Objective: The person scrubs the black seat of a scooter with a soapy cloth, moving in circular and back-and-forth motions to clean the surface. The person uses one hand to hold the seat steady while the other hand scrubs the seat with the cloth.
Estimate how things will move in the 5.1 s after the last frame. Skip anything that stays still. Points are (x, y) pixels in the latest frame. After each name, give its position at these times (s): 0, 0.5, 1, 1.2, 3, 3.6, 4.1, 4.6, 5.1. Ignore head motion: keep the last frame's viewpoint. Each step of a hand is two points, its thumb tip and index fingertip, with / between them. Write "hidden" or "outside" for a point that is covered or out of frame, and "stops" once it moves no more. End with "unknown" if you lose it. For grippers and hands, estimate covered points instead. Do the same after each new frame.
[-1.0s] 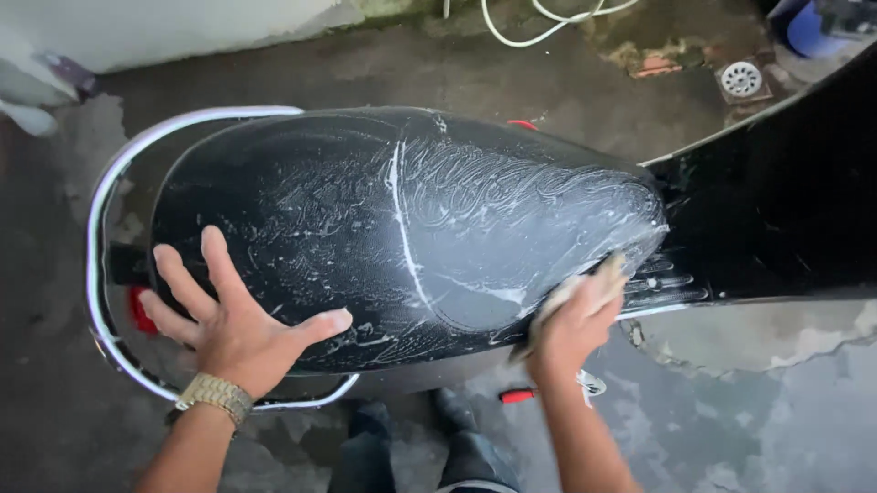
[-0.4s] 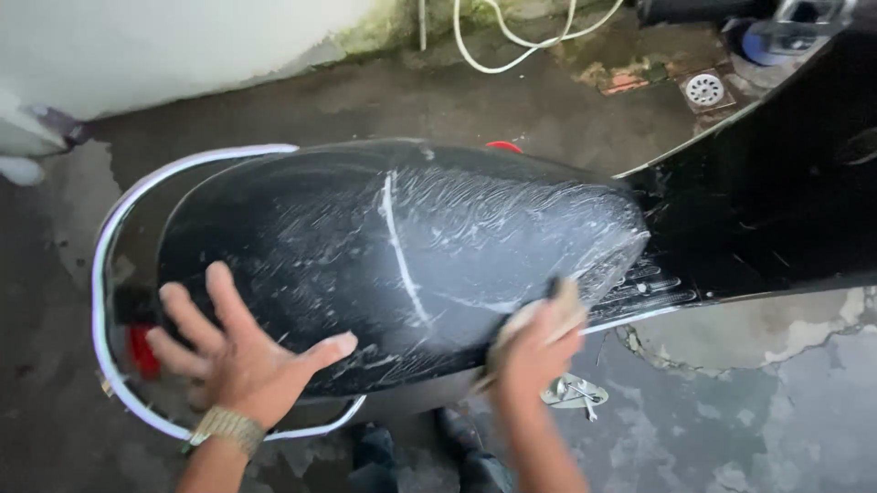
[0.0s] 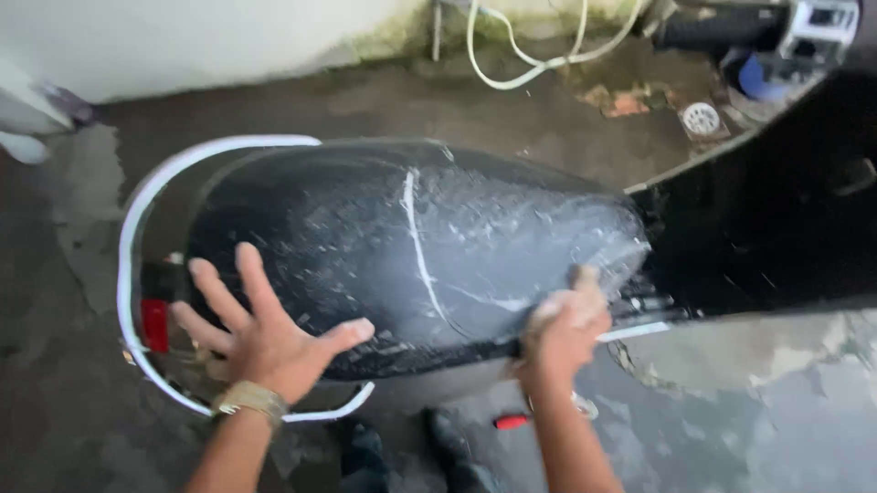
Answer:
beige soapy cloth: (565, 304) (516, 318) (449, 324) (372, 310) (259, 292) (230, 316) (221, 303) (339, 156) (272, 171)
left hand: (368, 327)/(248, 258) (366, 326)/(243, 256) (305, 296)/(245, 259) (295, 318)/(251, 265) (351, 309)/(271, 280) (297, 267)/(236, 249) (197, 257)/(207, 259) (371, 155)/(364, 121) (299, 151)/(284, 145)
right hand: (532, 309)/(564, 316) (566, 315)/(597, 323) (405, 332)/(440, 304) (322, 337)/(351, 286) (428, 258)/(514, 235) (434, 257)/(522, 230) (431, 257)/(519, 234) (416, 263)/(518, 229) (510, 229)/(536, 198)

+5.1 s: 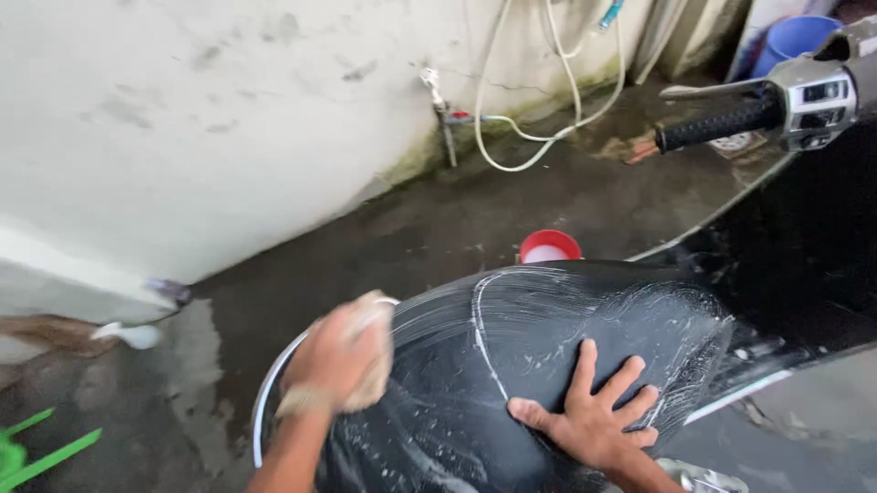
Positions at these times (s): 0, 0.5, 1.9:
beige soapy cloth: (359, 349) (354, 480) (672, 365)
left hand: (379, 328)/(363, 320) (398, 477)/(357, 450) (450, 438)/(362, 418)
right hand: (584, 353)/(599, 318) (517, 400)/(582, 345) (617, 390)/(638, 345)

